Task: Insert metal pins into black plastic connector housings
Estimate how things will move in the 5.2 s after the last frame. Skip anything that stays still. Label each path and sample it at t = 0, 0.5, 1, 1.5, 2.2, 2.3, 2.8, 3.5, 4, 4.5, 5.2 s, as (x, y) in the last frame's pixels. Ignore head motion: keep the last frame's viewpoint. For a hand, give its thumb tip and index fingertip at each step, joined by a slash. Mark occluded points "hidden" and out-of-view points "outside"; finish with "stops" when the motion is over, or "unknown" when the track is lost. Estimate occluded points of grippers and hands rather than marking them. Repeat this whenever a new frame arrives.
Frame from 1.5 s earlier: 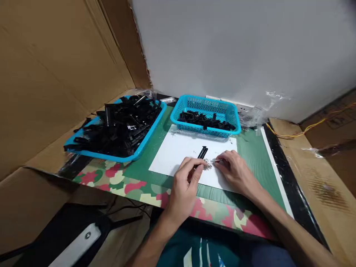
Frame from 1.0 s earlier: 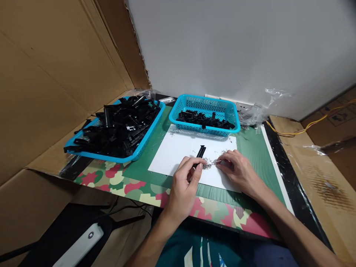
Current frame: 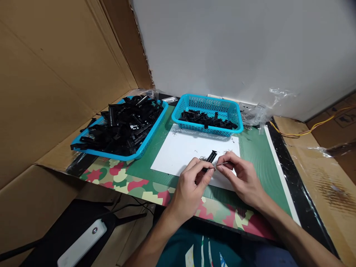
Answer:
black plastic connector housing: (208, 162) (208, 164) (210, 165) (212, 161) (216, 165) (217, 164) (219, 168) (221, 172) (218, 176) (215, 180) (223, 174)
thin metal pick tool: (221, 165) (222, 171) (227, 176) (229, 188) (229, 193) (229, 194) (229, 187) (229, 164) (232, 156) (227, 162) (249, 152)
left hand: (213, 169)/(216, 172) (211, 170)/(214, 175) (213, 173)/(218, 174) (212, 174)/(206, 154) (214, 177)/(220, 158) (213, 178)/(220, 158) (212, 173)/(221, 164) (216, 177)/(215, 173) (217, 179)/(220, 175) (218, 181)/(219, 179) (217, 180)/(220, 174)
right hand: (219, 166)/(217, 168) (220, 168)/(217, 170) (222, 170)/(219, 173) (221, 176)/(215, 174) (221, 181)/(214, 178) (222, 182)/(215, 179) (230, 172)/(219, 174) (232, 163)/(222, 158) (224, 165)/(223, 162) (220, 169)/(221, 173) (236, 156)/(236, 158)

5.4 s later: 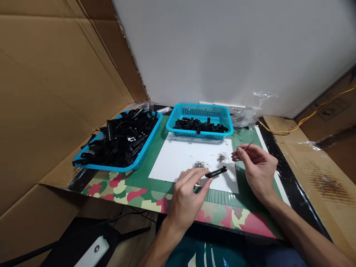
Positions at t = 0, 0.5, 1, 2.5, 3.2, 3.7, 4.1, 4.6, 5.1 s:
black plastic connector housing: (216, 173) (206, 120) hidden hidden hidden hidden hidden hidden hidden
black plastic connector housing: hidden hidden hidden (187, 155) (214, 177) (214, 190) (211, 193) (210, 186) (222, 190)
thin metal pick tool: (247, 146) (238, 146) (242, 144) (226, 162) (225, 165) (221, 170) (218, 176) (227, 169) (233, 159)
left hand: (210, 180)/(211, 173) (210, 120)/(210, 118) (205, 128)/(206, 126) (183, 148)/(181, 149) (209, 167)/(210, 173) (213, 173)/(213, 176) (213, 174)/(213, 181) (224, 200)/(207, 158) (226, 195)/(227, 194)
right hand: (239, 149)/(239, 149) (232, 150)/(228, 149) (240, 146)/(233, 143) (228, 163)/(229, 168) (222, 166)/(224, 170) (218, 171)/(218, 175) (218, 175)/(216, 179) (222, 168)/(222, 172) (226, 160)/(228, 164)

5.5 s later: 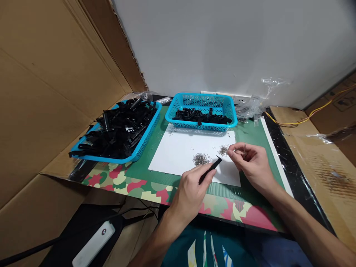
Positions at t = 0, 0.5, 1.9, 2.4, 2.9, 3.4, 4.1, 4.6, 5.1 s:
black plastic connector housing: (210, 170) (214, 172) (215, 172) (213, 173) (216, 175) (217, 175) (200, 162) (208, 172) (228, 191)
thin metal pick tool: (244, 149) (227, 161) (227, 167) (240, 155) hidden hidden (218, 159) (229, 160) (233, 168)
left hand: (214, 170)/(217, 171) (216, 178)/(219, 170) (217, 181)/(219, 172) (214, 180)/(218, 169) (213, 181)/(218, 172) (212, 181)/(219, 172) (198, 166)/(203, 158) (202, 169)/(207, 172) (215, 177)/(217, 175)
right hand: (228, 150)/(228, 154) (219, 160)/(218, 166) (221, 168)/(220, 171) (232, 153)/(222, 153) (223, 156)/(227, 159) (220, 159)/(225, 164) (217, 163)/(215, 164) (220, 167)/(223, 171) (222, 175)/(221, 176)

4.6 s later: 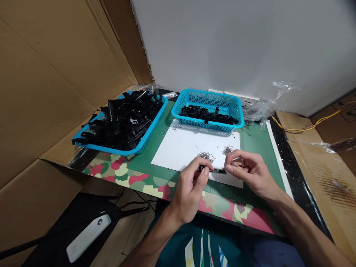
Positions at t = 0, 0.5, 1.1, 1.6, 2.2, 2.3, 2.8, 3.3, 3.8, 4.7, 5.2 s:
black plastic connector housing: (214, 170) (235, 191) (234, 189) (231, 189) (232, 188) (231, 185) (225, 168) (225, 171) (224, 173) (219, 170) (217, 172)
thin metal pick tool: (236, 160) (240, 168) (245, 168) (241, 174) (241, 176) hidden hidden hidden (231, 158) hidden hidden
left hand: (208, 166)/(212, 170) (223, 175)/(222, 174) (206, 162)/(223, 168) (215, 165)/(219, 170) (220, 166)/(219, 174) (220, 166)/(219, 173) (219, 170)/(217, 169) (222, 178)/(221, 174) (221, 177)/(221, 178) (214, 174)/(219, 175) (217, 175)/(221, 173)
right hand: (226, 166)/(228, 170) (229, 174)/(227, 175) (223, 169)/(221, 171) (227, 173)/(224, 176) (228, 176)/(224, 180) (229, 175)/(222, 177) (239, 155)/(226, 152) (230, 159)/(232, 160) (224, 165)/(226, 171) (222, 165)/(226, 172) (225, 163)/(228, 170)

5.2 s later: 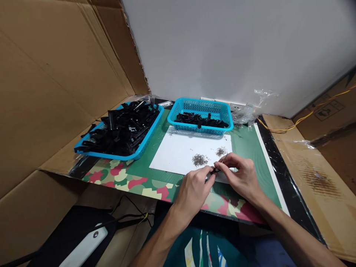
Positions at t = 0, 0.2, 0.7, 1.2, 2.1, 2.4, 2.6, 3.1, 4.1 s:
black plastic connector housing: (211, 172) (213, 173) (216, 169) (221, 166) (171, 109) hidden hidden hidden hidden
thin metal pick tool: hidden hidden (232, 153) (248, 141) (238, 141) (237, 141) (233, 148) (229, 152) (231, 152)
left hand: (212, 175)/(215, 173) (213, 175)/(216, 172) (214, 174)/(216, 168) (211, 171)/(215, 163) (171, 110)/(172, 106) (177, 116)/(176, 116) (171, 112)/(170, 114) (129, 132)/(126, 134) (145, 117)/(142, 121)
right hand: (217, 162)/(220, 169) (218, 165)/(220, 170) (223, 156)/(224, 161) (242, 144)/(239, 143) (233, 145)/(231, 149) (236, 144)/(231, 147) (232, 149)/(229, 152) (228, 153)/(227, 156) (228, 153)/(230, 157)

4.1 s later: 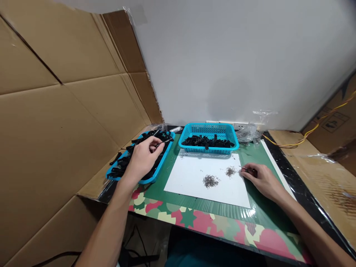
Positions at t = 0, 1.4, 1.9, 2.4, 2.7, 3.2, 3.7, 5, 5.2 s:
black plastic connector housing: (162, 142) (227, 176) (224, 175) (226, 182) (231, 189) stops
thin metal pick tool: (243, 170) (237, 177) (236, 178) (243, 174) (243, 180) (239, 181) stops
left hand: (164, 143)/(162, 147) (231, 182)/(232, 188) (227, 179)/(227, 187) (232, 193)/(229, 190) (235, 199)/(234, 189) (233, 199)/(237, 195) (231, 196)/(236, 198) (232, 195)/(236, 195) (232, 196)/(236, 195)
right hand: (240, 171)/(243, 175) (231, 179)/(231, 181) (230, 180)/(229, 181) (237, 175)/(239, 177) (237, 181)/(239, 186) (236, 182)/(237, 187) (234, 182)/(236, 187) (234, 179)/(234, 183) (235, 181)/(234, 184)

